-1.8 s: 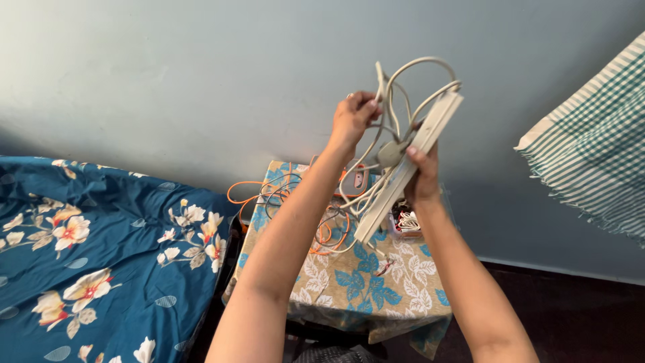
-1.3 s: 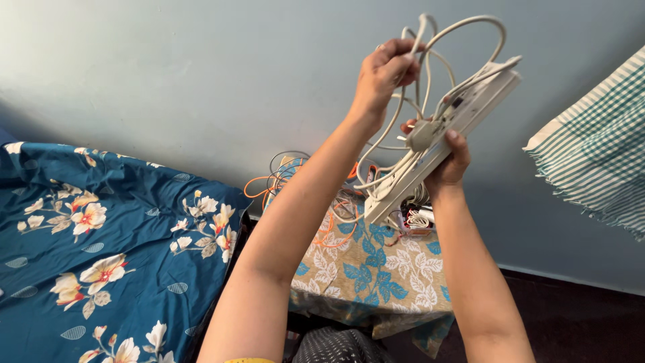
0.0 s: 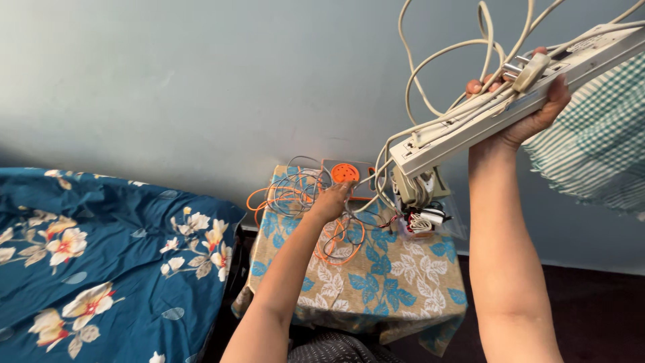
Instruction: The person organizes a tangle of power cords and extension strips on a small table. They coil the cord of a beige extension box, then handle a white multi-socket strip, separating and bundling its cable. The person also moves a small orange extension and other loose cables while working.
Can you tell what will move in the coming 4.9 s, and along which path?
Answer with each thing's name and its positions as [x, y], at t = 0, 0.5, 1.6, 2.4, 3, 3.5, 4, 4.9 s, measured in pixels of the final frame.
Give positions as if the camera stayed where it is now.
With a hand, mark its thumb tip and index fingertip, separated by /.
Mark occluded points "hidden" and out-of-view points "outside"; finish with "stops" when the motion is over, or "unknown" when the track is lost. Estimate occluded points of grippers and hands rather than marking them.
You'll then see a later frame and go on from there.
white multi-socket power strip with cord: [516, 103] [505, 126] [443, 175] [456, 199] [479, 151] [475, 142] [476, 158] [488, 152]
left hand: [343, 202]/[353, 181] [316, 182]/[311, 179] [319, 186]/[311, 176] [316, 150]/[316, 135] [362, 148]/[365, 143] [377, 207]/[374, 201] [354, 278]/[356, 278] [357, 179]/[348, 177]
right hand: [567, 82]/[540, 51] [535, 106]/[513, 81] [456, 153]/[435, 132] [451, 179]/[433, 158] [486, 142]/[472, 108] [488, 123]/[483, 96] [486, 139]/[482, 117] [507, 133]/[494, 109]

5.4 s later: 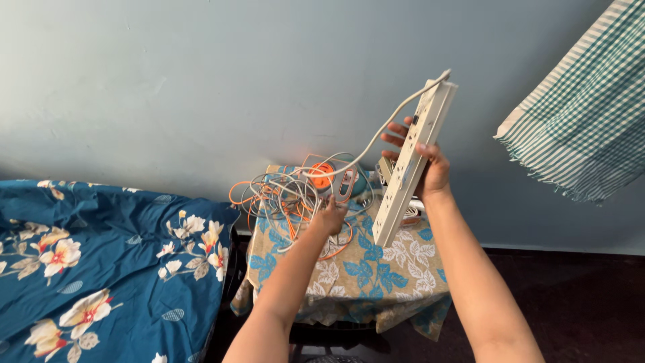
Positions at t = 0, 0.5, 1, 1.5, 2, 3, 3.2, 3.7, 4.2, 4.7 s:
white multi-socket power strip with cord: [413, 163] [398, 181] [393, 173] [360, 178] [362, 172] [341, 185] [365, 165] [354, 127] [377, 148] [316, 197]
left hand: [337, 219]/[345, 206] [347, 239]/[352, 239] [348, 173]/[355, 167] [378, 152]/[378, 129] [383, 150]/[375, 131] [339, 116]/[327, 109] [308, 103]/[310, 107] [306, 140]/[299, 143] [299, 145]/[306, 145] [308, 127]/[302, 115]
right hand: [418, 146]/[407, 120] [402, 165]/[401, 140] [403, 170]/[398, 143] [401, 147]/[384, 144] [396, 139]/[394, 139] [377, 147]/[371, 154] [360, 158]/[354, 158] [349, 172]/[345, 170] [364, 165]/[363, 166] [382, 153]/[376, 155]

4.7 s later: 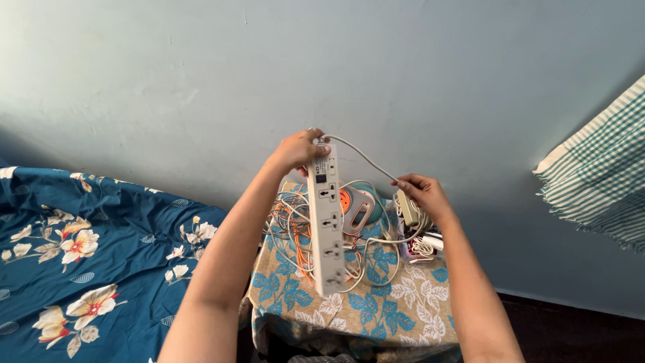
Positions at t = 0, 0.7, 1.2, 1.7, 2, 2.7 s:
white multi-socket power strip with cord: [326, 219] [343, 191] [362, 195] [376, 195] [376, 178] [410, 154]
left hand: [327, 149]/[323, 136] [332, 149]/[329, 146] [359, 161]/[357, 144] [358, 152]/[355, 139] [341, 133]/[339, 128] [336, 145]/[340, 147]
right hand: [398, 183]/[392, 184] [382, 180]/[376, 171] [382, 152]/[378, 149] [378, 160]/[373, 161] [371, 160]/[368, 152] [346, 190]/[347, 167]

